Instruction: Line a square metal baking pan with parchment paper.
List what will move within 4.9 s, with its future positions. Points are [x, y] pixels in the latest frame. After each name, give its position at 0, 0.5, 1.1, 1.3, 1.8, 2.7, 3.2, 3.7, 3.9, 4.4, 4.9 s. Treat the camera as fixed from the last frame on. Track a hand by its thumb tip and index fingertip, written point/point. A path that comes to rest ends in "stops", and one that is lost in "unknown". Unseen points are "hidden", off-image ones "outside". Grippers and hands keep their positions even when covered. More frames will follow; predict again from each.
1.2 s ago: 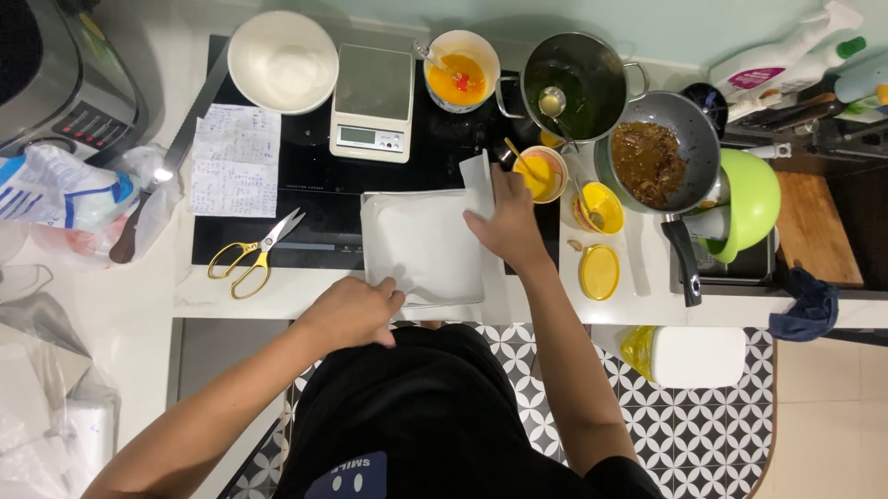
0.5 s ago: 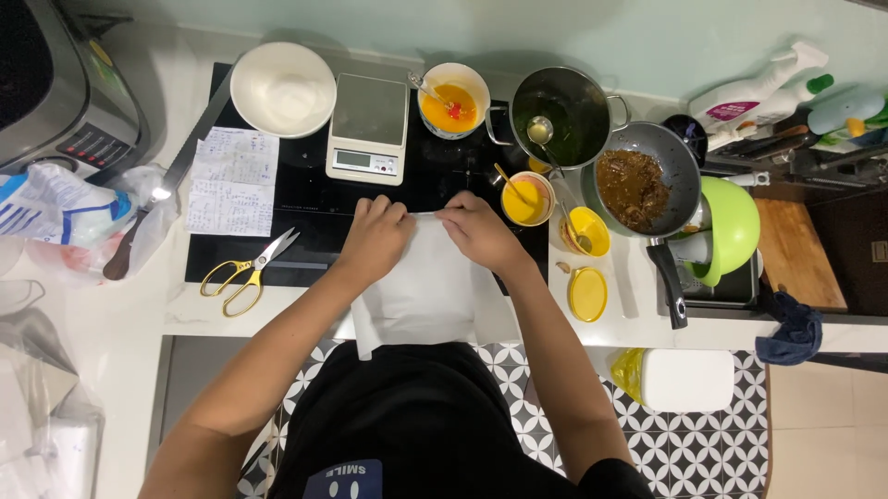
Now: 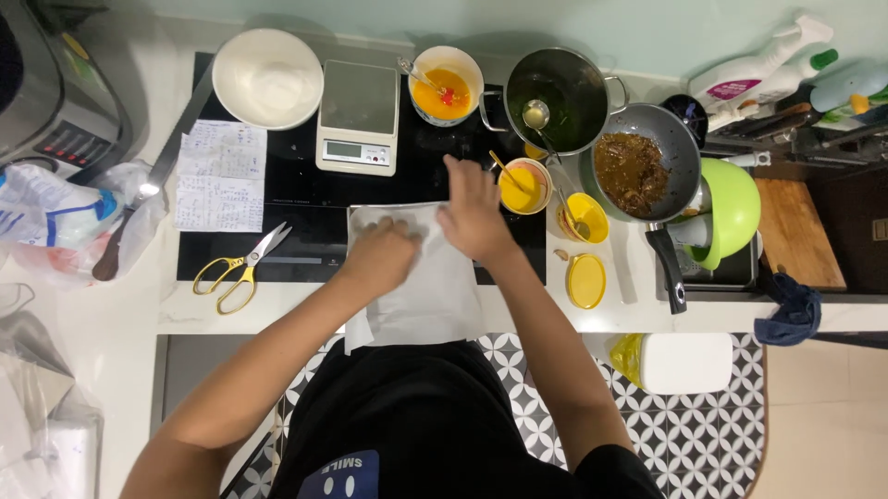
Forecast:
white parchment paper sheet: [416, 277] [414, 257] [413, 258] [411, 259] [410, 263] [410, 257] [412, 258] [406, 259] stops
left hand: [404, 257]/[410, 244] [440, 323]/[441, 288] [437, 286]/[432, 290] [436, 305]/[434, 294] [346, 305]/[364, 315] [362, 328]/[365, 313] [392, 297]/[392, 286] [372, 288]/[377, 270] [364, 292]/[375, 262] [348, 323]/[367, 269] [359, 301]/[374, 255]
right hand: [443, 212]/[445, 161] [489, 310]/[462, 297] [465, 307]/[465, 298] [458, 320]/[458, 310] [413, 297]/[394, 282] [393, 301]/[388, 297] [429, 267]/[420, 257] [446, 285]/[439, 244] [443, 284]/[433, 241] [450, 281]/[430, 233] [453, 287]/[428, 232]

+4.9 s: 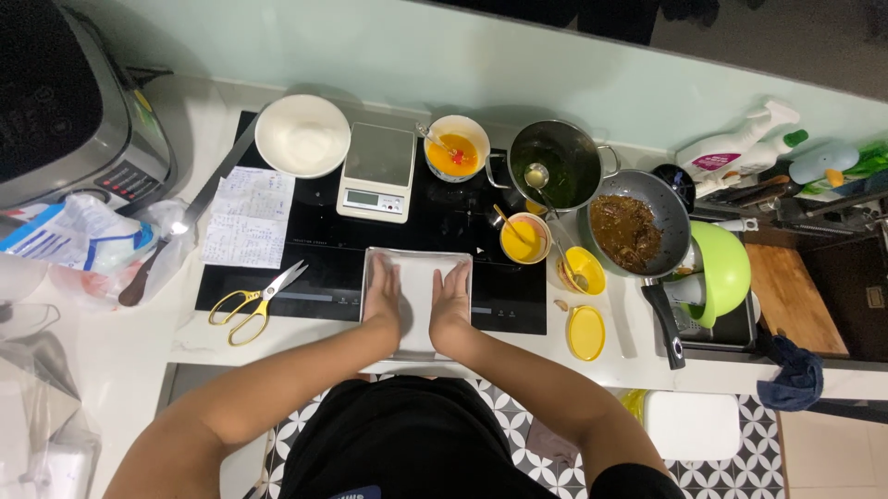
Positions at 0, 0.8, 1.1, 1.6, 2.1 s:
white parchment paper sheet: [416, 301] [424, 295] [424, 295] [516, 329] [580, 352]
square metal baking pan: [416, 304] [416, 304] [421, 296] [518, 331] [583, 355]
yellow oval plastic lid: [584, 333] [586, 314] [597, 315] [591, 308] [591, 308]
left hand: [373, 336]/[388, 294] [365, 275]/[362, 265] [381, 291]/[373, 293] [485, 327]/[474, 323] [554, 357]/[540, 355]
right hand: [463, 325]/[439, 273] [565, 318]/[603, 309] [596, 325]/[636, 323] [544, 488]/[567, 483] outside

